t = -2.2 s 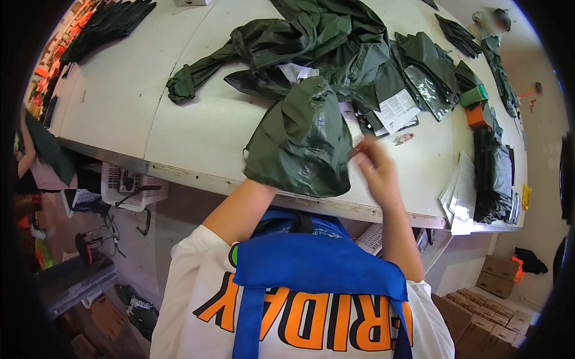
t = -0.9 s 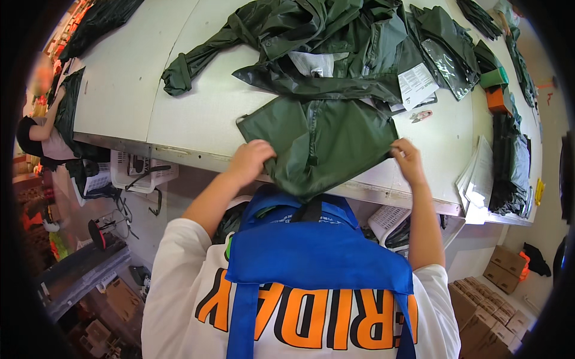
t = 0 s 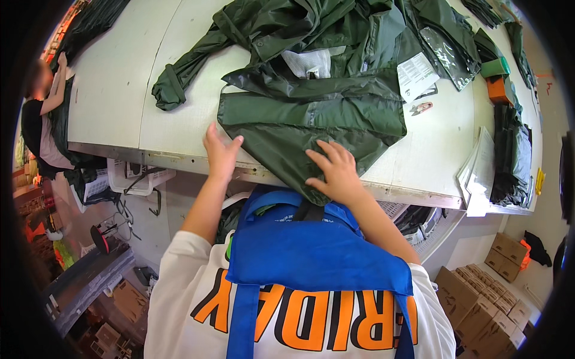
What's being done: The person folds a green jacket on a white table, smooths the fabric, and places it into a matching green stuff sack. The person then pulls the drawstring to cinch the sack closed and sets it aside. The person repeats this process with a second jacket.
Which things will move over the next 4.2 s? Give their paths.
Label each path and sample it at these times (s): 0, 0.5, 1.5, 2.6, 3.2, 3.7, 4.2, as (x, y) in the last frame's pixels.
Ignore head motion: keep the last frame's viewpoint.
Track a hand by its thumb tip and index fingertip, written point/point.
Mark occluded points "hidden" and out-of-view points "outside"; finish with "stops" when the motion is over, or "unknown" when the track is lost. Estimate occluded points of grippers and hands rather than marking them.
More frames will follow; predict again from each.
dark green rain jacket: (310, 67) (311, 63) (315, 53) (301, 44) (304, 45) stops
left hand: (238, 135)/(221, 122) (303, 146)/(302, 114) (303, 111)/(307, 86) (313, 145)/(314, 135) (320, 135)/(316, 129) (319, 139)/(316, 134) (317, 137)/(313, 127)
right hand: (312, 185)/(311, 158) (325, 80)/(324, 76) (330, 149)/(325, 129) (331, 125)/(340, 107) (329, 141)/(323, 132) (352, 108)/(351, 105) (331, 144)/(328, 131)

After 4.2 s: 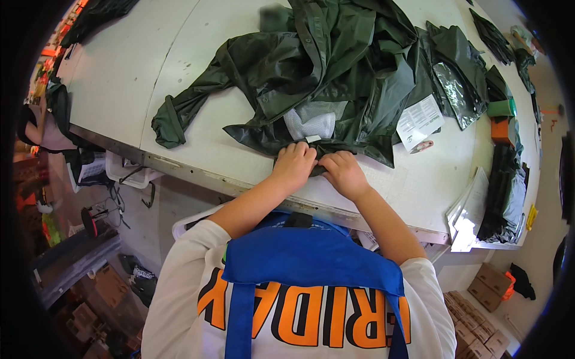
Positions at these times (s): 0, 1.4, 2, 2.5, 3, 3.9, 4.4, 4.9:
dark green rain jacket: (313, 76) (315, 71) (314, 77) (312, 77) (325, 85) (322, 98) (292, 121) (297, 125)
small thread snips: (422, 145) (422, 145) (422, 145) (422, 145) (422, 145) (377, 162) (248, 187) (327, 164)
left hand: (313, 166)/(311, 156) (293, 136)/(302, 127) (333, 163)/(334, 152) (332, 157)/(328, 153) (246, 146)/(245, 142) (231, 164)/(247, 144) (218, 173)/(221, 170) (244, 165)/(255, 149)
right hand: (325, 175)/(324, 163) (343, 149)/(344, 135) (356, 155)/(357, 145) (345, 159)/(346, 152) (363, 176)/(366, 172) (362, 158)/(366, 156) (241, 188)/(239, 170) (311, 166)/(304, 164)

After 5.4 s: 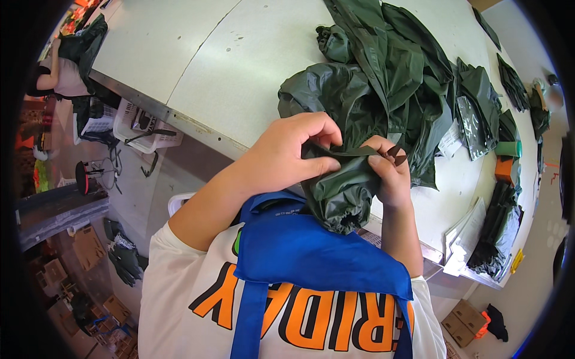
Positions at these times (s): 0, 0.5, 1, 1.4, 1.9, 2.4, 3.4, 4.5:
small thread snips: (394, 156) (415, 169) (387, 181) (397, 167) (366, 167) (363, 170) (391, 162) (472, 178)
left hand: (332, 157)/(331, 144) (328, 137)/(326, 124) (337, 178)/(346, 152) (331, 158)/(337, 146) (335, 158)/(339, 147) (335, 156)/(340, 147) (334, 157)/(337, 143) (265, 134)/(261, 126)
right hand: (369, 158)/(359, 156) (367, 164)/(371, 151) (349, 187)/(355, 183) (383, 173)/(393, 152) (366, 180)/(377, 158) (365, 184)/(377, 163) (377, 177)/(393, 157) (463, 180)/(456, 184)

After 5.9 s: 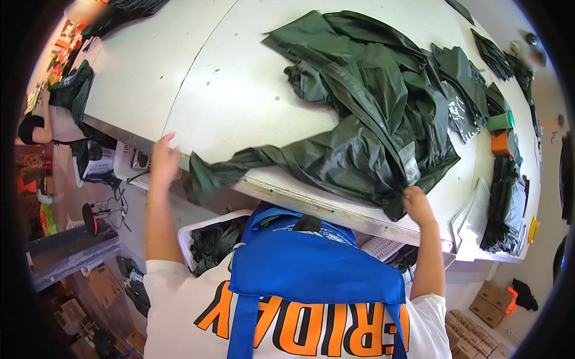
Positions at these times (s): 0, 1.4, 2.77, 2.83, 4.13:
small thread snips: (407, 195) (380, 169) (377, 165) (371, 163) (391, 163)
left hand: (181, 149)/(177, 135) (337, 169)/(336, 156) (340, 159)/(341, 140) (340, 160)/(341, 141) (340, 161)/(346, 145)
right hand: (405, 199)/(404, 196) (357, 176)/(352, 166) (376, 174)/(384, 157) (371, 173)/(379, 155) (388, 165)/(388, 157)

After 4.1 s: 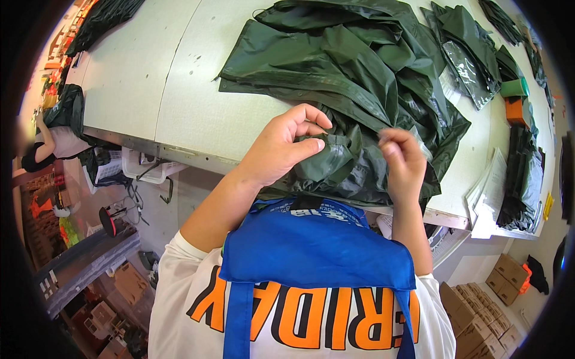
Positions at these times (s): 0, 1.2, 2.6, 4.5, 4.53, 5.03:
small thread snips: (386, 141) (363, 144) (383, 153) (365, 136) (361, 133) (475, 164)
left hand: (322, 145)/(327, 126) (321, 148)/(326, 130) (313, 118)/(315, 103) (304, 160)/(317, 134) (304, 160)/(317, 135) (293, 168)/(302, 145)
right hand: (383, 143)/(383, 133) (352, 157)/(360, 146) (351, 159)/(353, 161) (349, 134)/(352, 132) (341, 134)/(345, 131) (467, 157)/(471, 154)

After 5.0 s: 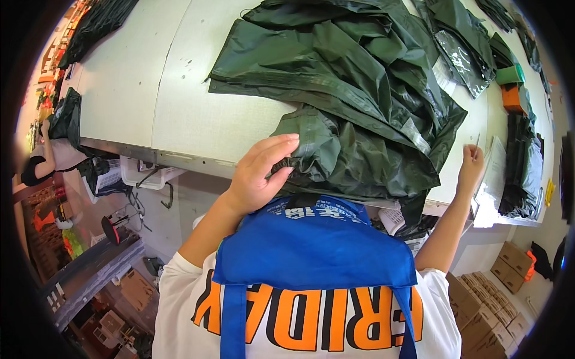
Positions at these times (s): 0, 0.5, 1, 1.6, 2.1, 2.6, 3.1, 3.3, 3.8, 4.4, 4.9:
dark green rain jacket: (346, 90) (345, 93) (344, 97) (341, 92) (340, 70) (317, 64) (311, 42) (297, 46) (307, 41) (305, 39) (298, 37)
small thread snips: (473, 153) (361, 135) (354, 133) (344, 131) (333, 118) (318, 103) (268, 103) hidden hidden hidden hidden
left hand: (288, 167)/(295, 143) (275, 167)/(277, 141) (208, 199)/(208, 182) (286, 147)/(280, 130) (298, 135)/(296, 119) (246, 136)/(234, 122) (172, 125)/(165, 109) (107, 110)/(109, 104) (76, 106)/(77, 105) (77, 105)/(78, 104) (86, 109)/(87, 106)
right hand: (465, 146)/(468, 143) (351, 138)/(349, 131) (473, 181)/(482, 184) (321, 143)/(334, 134) (336, 148)/(338, 131) (308, 126)/(306, 106) (264, 111)/(266, 96) (236, 129)/(243, 117) (244, 123)/(251, 113) (240, 120)/(246, 111) (236, 116)/(235, 113)

